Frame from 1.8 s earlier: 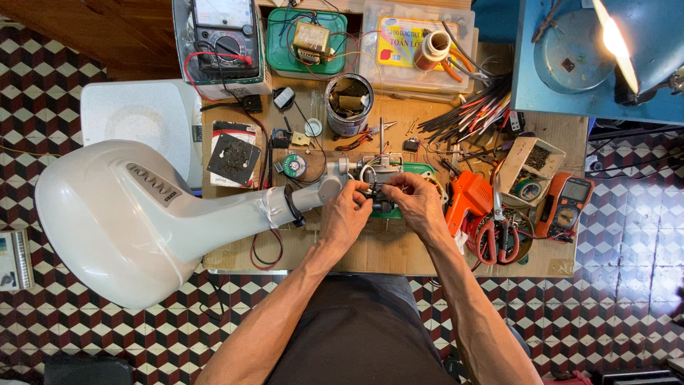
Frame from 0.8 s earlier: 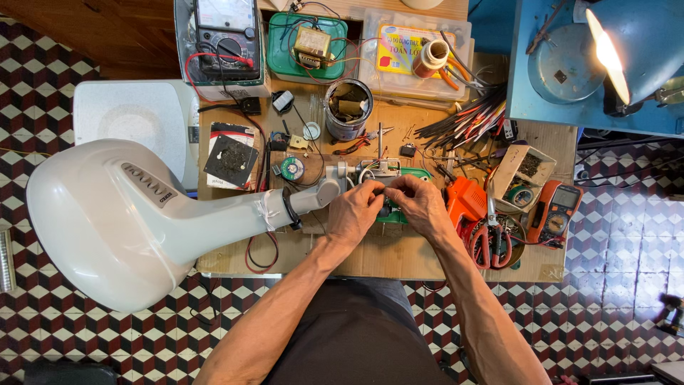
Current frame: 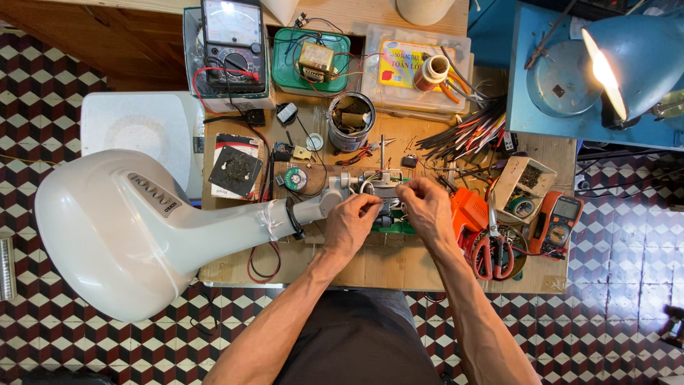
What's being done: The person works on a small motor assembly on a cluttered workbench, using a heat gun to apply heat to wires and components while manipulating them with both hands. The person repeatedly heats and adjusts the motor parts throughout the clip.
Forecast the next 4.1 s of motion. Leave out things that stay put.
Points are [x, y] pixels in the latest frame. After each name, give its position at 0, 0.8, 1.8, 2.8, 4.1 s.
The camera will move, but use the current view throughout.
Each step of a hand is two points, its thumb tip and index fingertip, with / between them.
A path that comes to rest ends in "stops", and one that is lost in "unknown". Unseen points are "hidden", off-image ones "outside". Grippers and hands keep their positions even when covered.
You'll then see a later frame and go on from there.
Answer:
white-sleeved fan motor wires: [379, 196] [372, 185] [374, 183] [365, 184] [383, 192]
left hand: [380, 205]/[378, 201] [380, 203]/[374, 198] [373, 195]/[368, 186] [364, 188]/[358, 186] [379, 187]/[380, 187]
right hand: [401, 188]/[401, 192] [380, 176]/[383, 175] [378, 192]/[382, 185] [370, 187]/[367, 176] [390, 189]/[390, 185]

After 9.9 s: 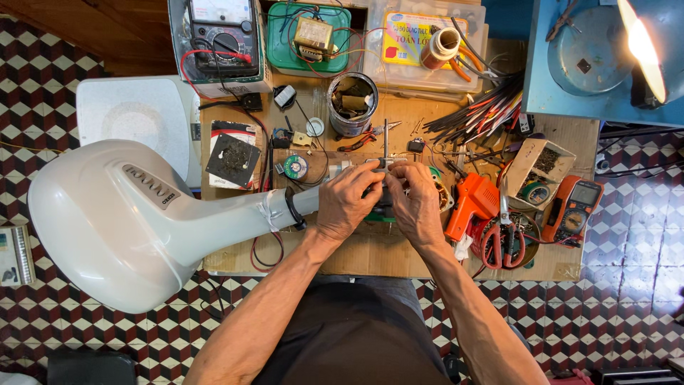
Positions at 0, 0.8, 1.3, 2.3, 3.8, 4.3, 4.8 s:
white-sleeved fan motor wires: [385, 178] [386, 183] [385, 184] [391, 180] [405, 185] [403, 184] [400, 182]
left hand: [378, 182]/[377, 175] [379, 187]/[378, 179] [381, 181]/[377, 178] [391, 180]/[392, 170] [398, 183]/[399, 173] [401, 182]/[398, 179] [396, 182]/[392, 175]
right hand: [388, 179]/[394, 176] [391, 176]/[392, 177] [395, 177]/[395, 175] [395, 183]/[396, 179] [412, 189]/[410, 174] [417, 177]/[415, 181] [405, 183]/[407, 165]

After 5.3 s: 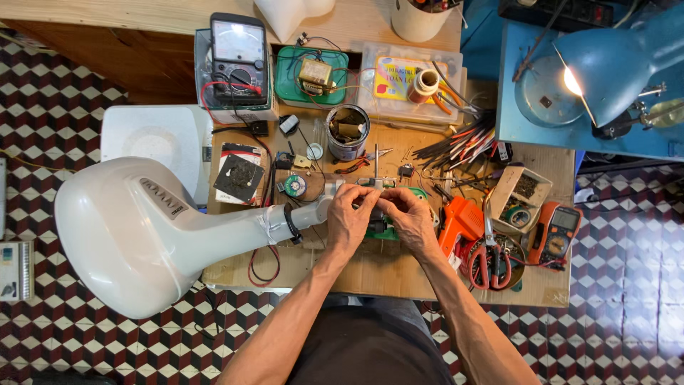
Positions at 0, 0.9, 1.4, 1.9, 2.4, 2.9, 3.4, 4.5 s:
white-sleeved fan motor wires: [378, 198] [379, 204] [378, 206] [379, 207] [381, 207] [377, 205] [373, 202] [376, 213]
left hand: [376, 194]/[373, 195] [372, 199]/[371, 194] [365, 204]/[365, 197] [367, 207]/[369, 203] [375, 207]/[377, 205] [372, 207]/[370, 198] [364, 197]/[367, 197] [371, 205]/[374, 204]

